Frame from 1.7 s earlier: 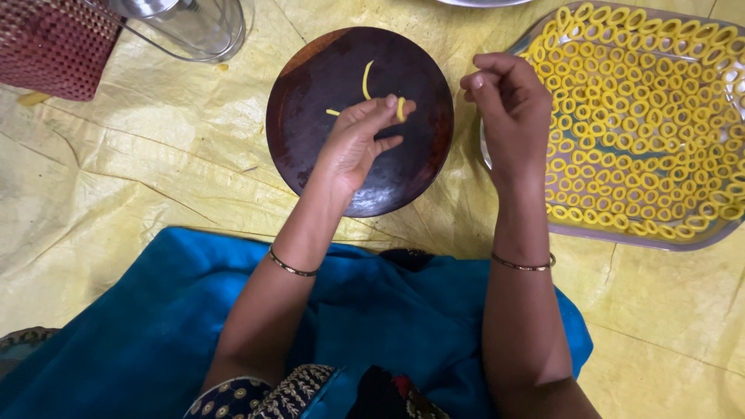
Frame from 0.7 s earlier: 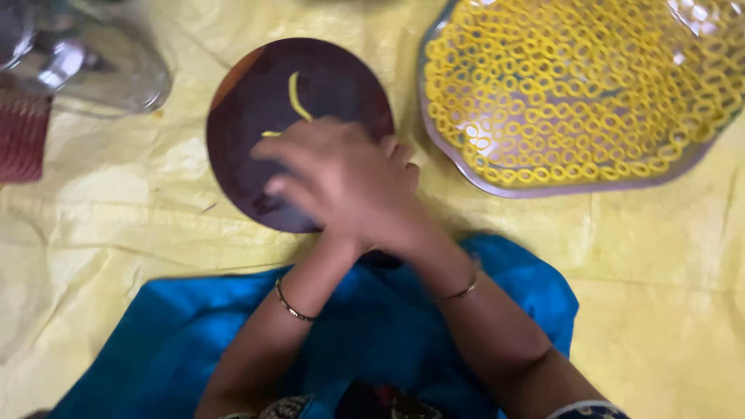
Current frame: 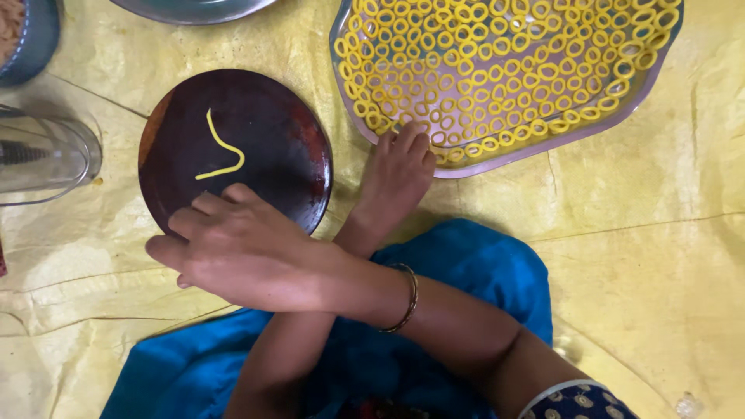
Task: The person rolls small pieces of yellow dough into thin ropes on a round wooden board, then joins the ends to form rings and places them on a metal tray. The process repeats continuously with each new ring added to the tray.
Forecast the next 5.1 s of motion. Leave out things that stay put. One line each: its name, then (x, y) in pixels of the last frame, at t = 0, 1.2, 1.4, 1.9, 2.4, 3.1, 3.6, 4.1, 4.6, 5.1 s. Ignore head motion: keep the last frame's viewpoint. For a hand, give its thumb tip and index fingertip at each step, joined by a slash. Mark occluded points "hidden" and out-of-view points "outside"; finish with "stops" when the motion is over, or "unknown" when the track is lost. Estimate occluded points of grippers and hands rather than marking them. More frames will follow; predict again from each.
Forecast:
thin yellow dough rope: (233, 150) (233, 150) (233, 150) (233, 150) (223, 155) (245, 167) (213, 172) (239, 202) (252, 148) (249, 206)
left hand: (422, 168)/(421, 161) (423, 169)/(424, 163) (426, 179)/(426, 149) (241, 184)/(209, 156) (198, 186)/(193, 180) (201, 179)/(197, 169) (284, 128)/(241, 82) (323, 194)/(288, 138) (245, 96)/(198, 56) (294, 225)/(257, 171)
right hand: (188, 286)/(173, 254) (196, 273)/(171, 239) (195, 267)/(175, 238) (284, 92)/(279, 76) (265, 113)/(258, 95) (291, 91)/(289, 77) (282, 94)/(276, 79) (269, 104)/(263, 89) (269, 111)/(262, 95) (253, 124)/(244, 107)

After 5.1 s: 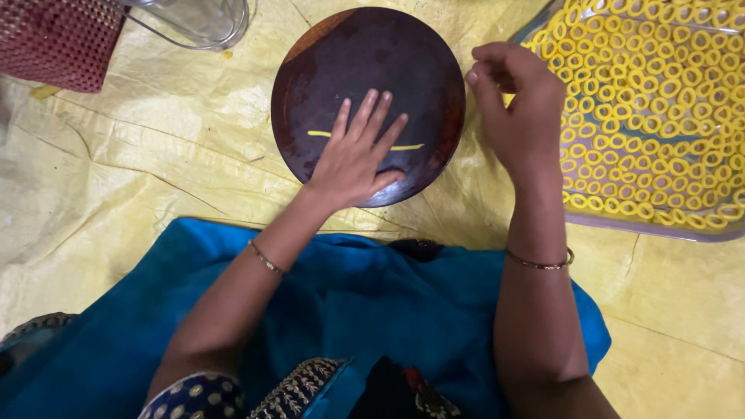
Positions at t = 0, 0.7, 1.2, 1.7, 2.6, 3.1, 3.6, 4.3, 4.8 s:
thin yellow dough rope: (363, 142) (365, 110) (360, 150) (359, 104) (367, 97) (339, 144) (338, 101) (372, 100) (364, 96)
left hand: (404, 179)/(403, 115) (377, 77)/(362, 16) (370, 156)/(354, 94) (372, 62)/(350, 12) (394, 60)/(368, 6) (428, 178)/(409, 103) (440, 73)/(398, 11) (401, 32)/(366, 7) (331, 130)/(292, 86)
right hand: (475, 69)/(480, 51) (461, 78)/(467, 62) (445, 86)/(452, 65) (451, 89)/(456, 72) (453, 88)/(456, 69) (448, 89)/(456, 62) (461, 87)/(472, 55) (466, 88)/(475, 58) (453, 88)/(459, 63)

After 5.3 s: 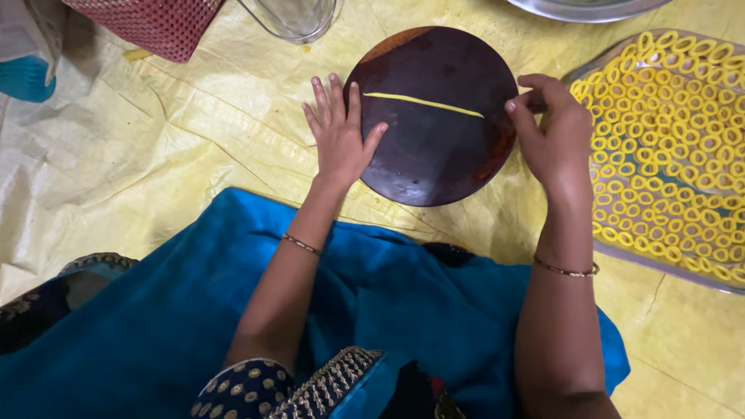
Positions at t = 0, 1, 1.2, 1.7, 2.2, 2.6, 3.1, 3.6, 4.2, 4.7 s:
thin yellow dough rope: (419, 101) (420, 102) (422, 101) (420, 101) (423, 96) (422, 125) (434, 102) (412, 129) (422, 114) (429, 111)
left hand: (386, 125)/(353, 82) (389, 129)/(358, 86) (399, 128)/(367, 81) (398, 136)/(369, 88) (424, 50)/outside (422, 153)/(427, 92) (467, 76)/(459, 19) (485, 179)/(503, 112) (517, 125)/(521, 61) (530, 110)/(526, 44)
right hand: (513, 102)/(523, 82) (502, 109)/(513, 86) (500, 110)/(511, 87) (498, 112)/(509, 88) (498, 108)/(509, 84) (495, 111)/(506, 87) (508, 106)/(518, 85) (524, 98)/(534, 79) (527, 94)/(541, 69) (553, 83)/(564, 60)

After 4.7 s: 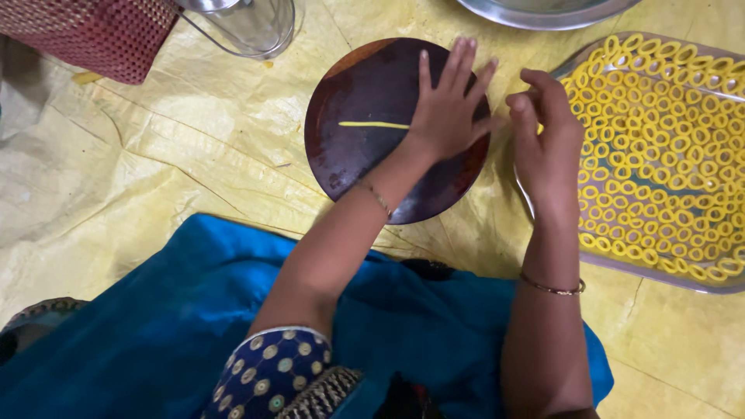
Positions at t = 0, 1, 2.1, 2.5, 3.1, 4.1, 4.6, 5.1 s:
thin yellow dough rope: (403, 126) (424, 126) (444, 123) (459, 110) (467, 124) (451, 128) (472, 110) (362, 125)
left hand: (500, 122)/(492, 59) (419, 123)/(422, 104) (437, 134)/(430, 128) (450, 115)/(452, 117) (458, 129)/(462, 129) (449, 121)/(448, 129) (434, 126)/(435, 101) (450, 129)/(457, 116)
right hand: (519, 99)/(528, 76) (461, 130)/(463, 124) (491, 118)/(494, 111) (474, 124)/(479, 109) (474, 114)/(483, 98) (455, 125)/(452, 119) (472, 114)/(475, 96) (487, 103)/(471, 96)

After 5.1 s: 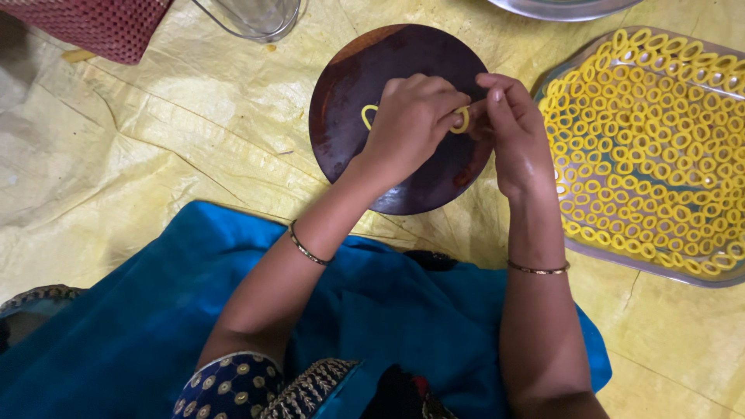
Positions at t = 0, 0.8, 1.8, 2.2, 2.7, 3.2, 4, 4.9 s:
yellow dough ring: (460, 120) (456, 126) (461, 132) (551, 202) hidden hidden hidden hidden
left hand: (458, 115)/(466, 102) (446, 119)/(452, 123) (458, 137)/(460, 143) (543, 212)/(541, 203) (562, 222)/(560, 221) (558, 224)/(556, 222) (545, 226)/(551, 217) (556, 242)/(569, 221)
right hand: (496, 89)/(480, 81) (466, 125)/(469, 97) (397, 188)/(402, 151) (384, 195)/(393, 149) (408, 179)/(417, 149) (406, 178)/(415, 151) (382, 197)/(380, 181) (378, 201)/(377, 177)

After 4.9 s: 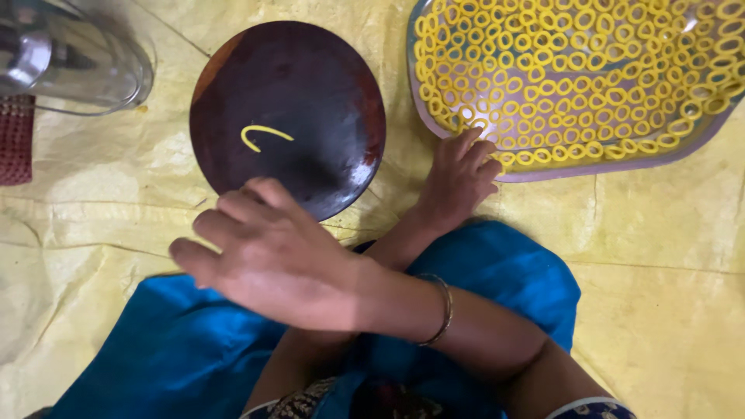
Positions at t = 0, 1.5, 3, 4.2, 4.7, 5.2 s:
thin yellow dough rope: (253, 128) (327, 154) (302, 156) (305, 129) (328, 184) (299, 147)
left hand: (495, 193)/(496, 168) (299, 167)/(306, 151) (344, 154)/(306, 91) (296, 84)/(250, 37) (334, 208)/(296, 150) unknown
right hand: (214, 277)/(198, 256) (294, 144)/(279, 124) (305, 100)/(307, 84) (314, 100)/(314, 88) (299, 108)/(300, 92) (303, 108)/(305, 91)

